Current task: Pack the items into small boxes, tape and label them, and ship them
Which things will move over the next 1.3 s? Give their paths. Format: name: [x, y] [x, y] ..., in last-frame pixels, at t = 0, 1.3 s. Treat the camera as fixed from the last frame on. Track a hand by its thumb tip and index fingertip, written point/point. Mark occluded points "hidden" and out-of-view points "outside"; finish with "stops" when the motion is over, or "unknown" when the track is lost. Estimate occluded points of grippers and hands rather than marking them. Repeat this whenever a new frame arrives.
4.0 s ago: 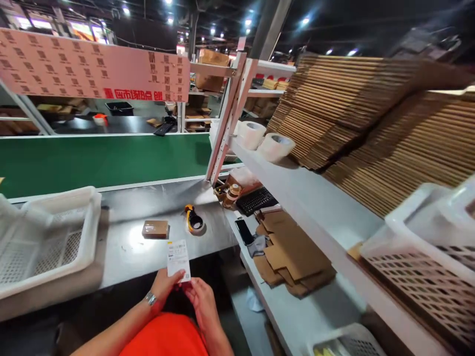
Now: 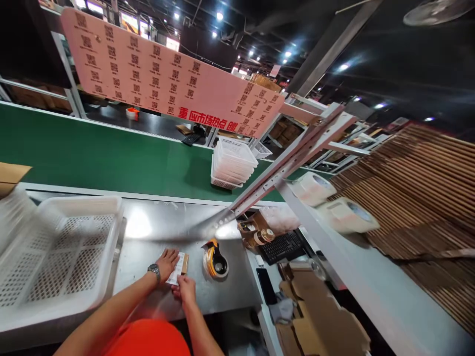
white shipping label: [176, 269] [181, 256]
small brown cardboard box: [179, 264] [185, 256]
right hand: [174, 270]/[176, 279] [183, 270]/[187, 264]

